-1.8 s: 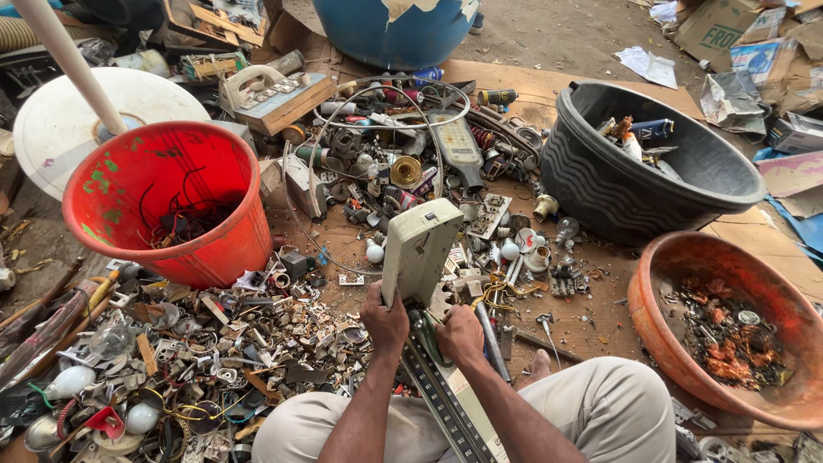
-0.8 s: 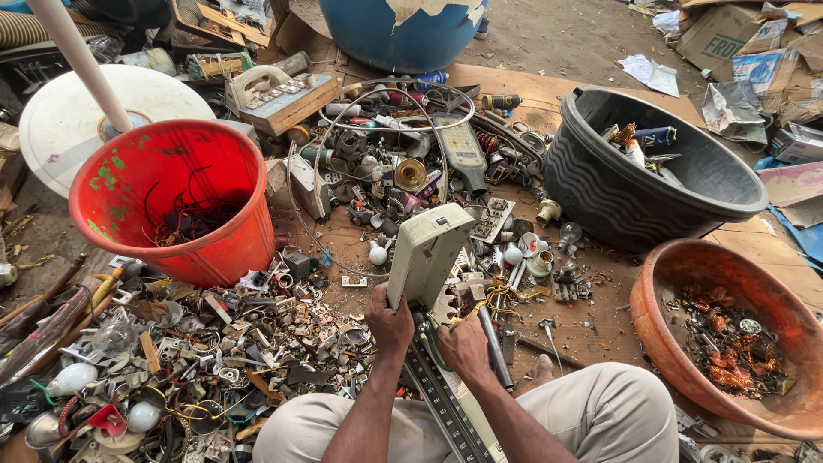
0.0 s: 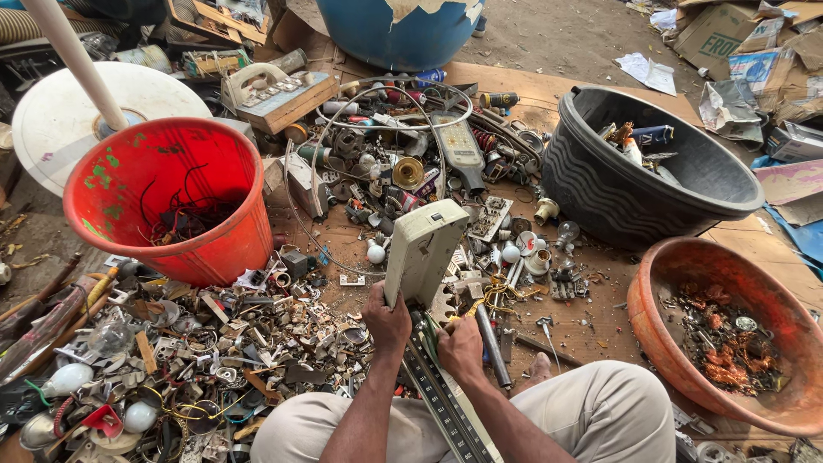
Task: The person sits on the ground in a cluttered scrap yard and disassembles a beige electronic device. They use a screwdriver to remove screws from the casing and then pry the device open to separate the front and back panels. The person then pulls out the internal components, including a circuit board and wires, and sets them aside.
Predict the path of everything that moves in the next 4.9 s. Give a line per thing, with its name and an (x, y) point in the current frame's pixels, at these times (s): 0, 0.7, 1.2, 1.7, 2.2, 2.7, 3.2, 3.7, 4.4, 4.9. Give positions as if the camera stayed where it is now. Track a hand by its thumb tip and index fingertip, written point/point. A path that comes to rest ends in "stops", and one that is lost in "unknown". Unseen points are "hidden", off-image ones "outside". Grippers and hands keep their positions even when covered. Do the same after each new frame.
right hand: (440, 328)/(447, 341) (442, 330)/(448, 329) (443, 328)/(452, 335) (449, 330)/(446, 330) (440, 326)/(446, 331) (443, 328)/(445, 331) (438, 329)/(448, 324) (443, 328)/(449, 331) (431, 336)/(442, 356) (441, 335)/(451, 349)

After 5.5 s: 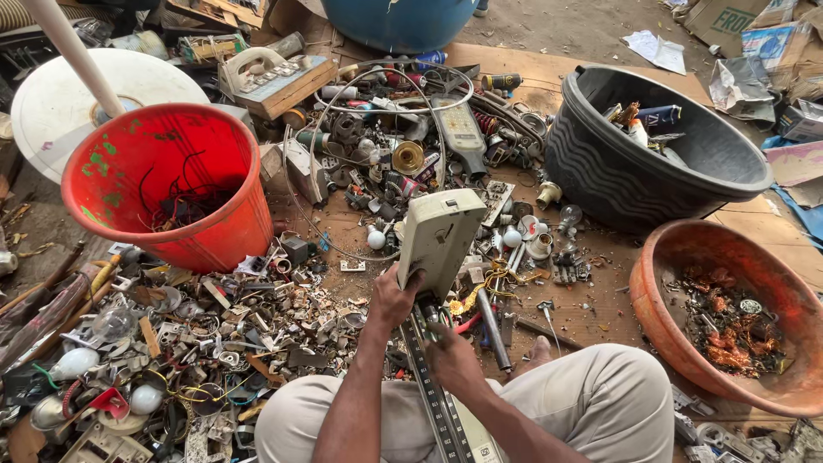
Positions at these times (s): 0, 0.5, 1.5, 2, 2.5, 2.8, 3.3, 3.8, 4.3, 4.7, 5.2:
beige hinged blood pressure monitor: (426, 306) (424, 311) (424, 313) (422, 315) (425, 311) (426, 310) (429, 314) (430, 314) (430, 317) (426, 317) (445, 319)
green-handled screwdriver: (431, 336) (417, 347) (413, 345) (409, 350) (411, 342) (415, 334) (415, 337) (417, 335) (463, 346) (509, 357) (582, 375)
left hand: (423, 272)/(415, 268) (428, 279)/(419, 265) (427, 279)/(417, 271) (421, 281)/(417, 270) (420, 279)/(416, 274) (419, 276)/(417, 274) (424, 277)/(417, 278) (422, 278)/(417, 280) (420, 277)/(416, 279) (404, 276)/(408, 278) (369, 300)/(388, 303)
right hand: (426, 351)/(428, 331) (416, 358)/(415, 342) (399, 359)/(406, 347) (405, 352)/(405, 344) (402, 352)/(407, 344) (411, 353)/(413, 348) (410, 346)/(413, 344) (410, 341)/(414, 337) (407, 350)/(409, 345) (409, 350)/(409, 338) (571, 396)/(561, 352)

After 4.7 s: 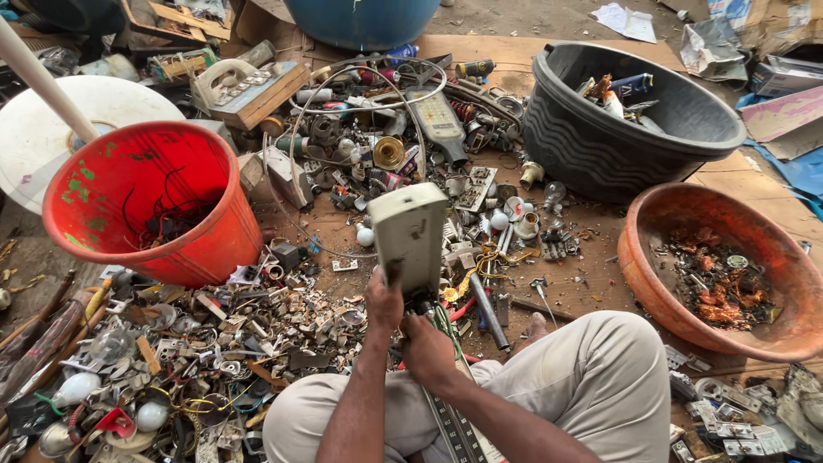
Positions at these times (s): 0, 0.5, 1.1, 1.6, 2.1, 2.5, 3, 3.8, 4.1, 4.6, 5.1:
beige hinged blood pressure monitor: (420, 305) (438, 305) (432, 292) stops
green-handled screwdriver: (503, 336) (574, 346) (485, 319) (467, 314) (463, 317) (462, 317) (463, 317) (452, 329) (448, 329) stops
left hand: (395, 267)/(400, 268) (363, 294)/(383, 295) (367, 310)/(393, 312) (368, 313)/(389, 314) (368, 312)/(389, 312) (370, 311)/(393, 310) (370, 311)/(391, 309) (375, 305)/(389, 304) (372, 305)/(389, 308) (372, 308)/(389, 310) (373, 309)/(400, 316)
right hand: (406, 338)/(406, 327) (565, 367)/(553, 326) (482, 327)/(487, 311) (467, 321)/(470, 302) (467, 323)/(465, 305) (469, 323)/(464, 305) (469, 322)/(463, 302) (455, 340)/(458, 324) (453, 344)/(452, 327) (446, 328)/(444, 330) (445, 329)/(442, 327)

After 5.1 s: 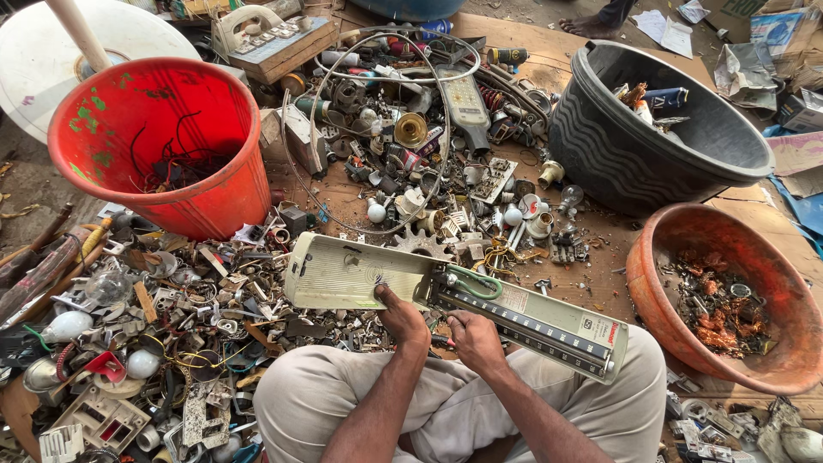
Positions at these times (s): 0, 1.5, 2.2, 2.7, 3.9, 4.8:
beige hinged blood pressure monitor: (440, 283) (440, 285) (441, 288) (442, 286) (483, 256) (489, 248)
green-handled screwdriver: (449, 318) (448, 318) (442, 317) (445, 315) (537, 251) (530, 281)
left hand: (378, 286)/(402, 297) (378, 286)/(405, 298) (384, 284)/(391, 285) (385, 283)/(392, 283) (470, 279)/(473, 290) (537, 268)/(490, 178)
right hand: (449, 316)/(445, 314) (449, 318)/(446, 317) (448, 325)/(445, 320) (446, 319)/(444, 320) (510, 251)/(521, 251) (523, 280)/(531, 270)

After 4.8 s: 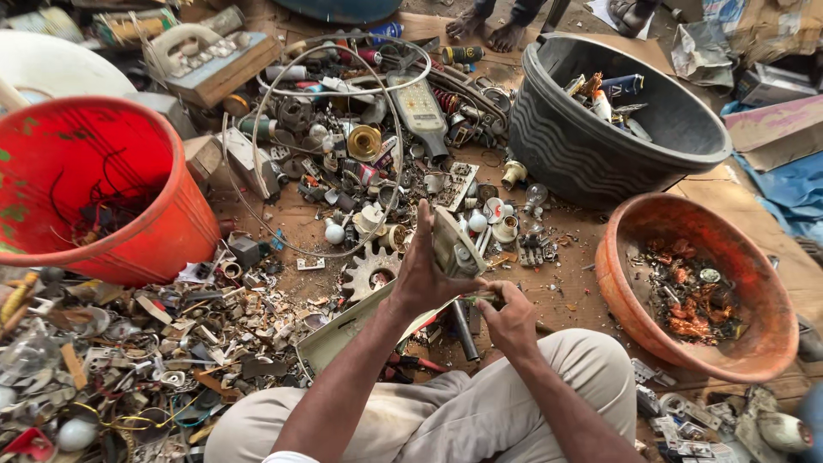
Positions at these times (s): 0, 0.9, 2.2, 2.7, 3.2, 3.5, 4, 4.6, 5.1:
beige hinged blood pressure monitor: (431, 280) (418, 273) (392, 257) (392, 249) (382, 247) stops
green-handled screwdriver: (487, 300) (473, 285) (435, 242) (423, 232) (413, 231) stops
left hand: (485, 294)/(423, 208) (459, 260)/(445, 218) (374, 228)/(379, 232) (388, 224)/(394, 218) (377, 221)/(382, 218) stops
right hand: (479, 299)/(488, 287) (468, 287)/(473, 281) (424, 245)/(430, 221) (415, 238)/(420, 221) (406, 238)/(408, 220) (407, 236)/(405, 217) (399, 233)/(403, 211) (401, 235)/(401, 204) (405, 237)/(403, 209)

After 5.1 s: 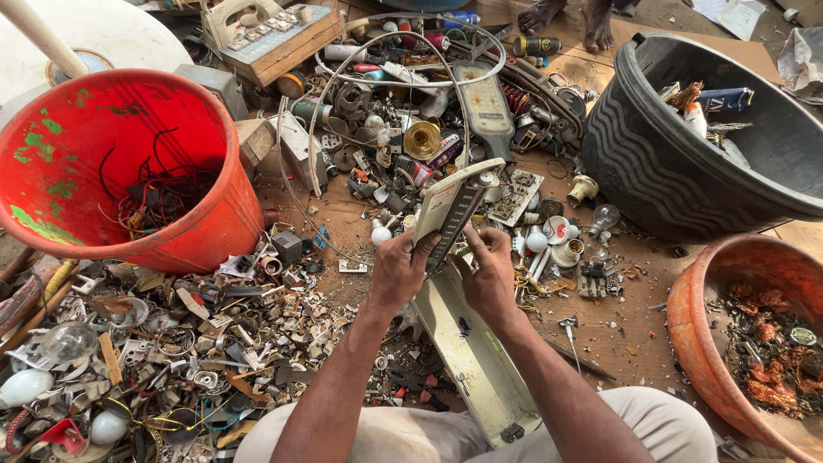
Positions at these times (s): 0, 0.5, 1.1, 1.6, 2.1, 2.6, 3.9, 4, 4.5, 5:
right hand: (461, 256)/(463, 225) (464, 250)/(466, 227) (470, 256)/(480, 236) (471, 254)/(479, 234) (471, 253)/(479, 232) (470, 254)/(479, 232) (457, 255)/(460, 233) (462, 254)/(463, 233) stops

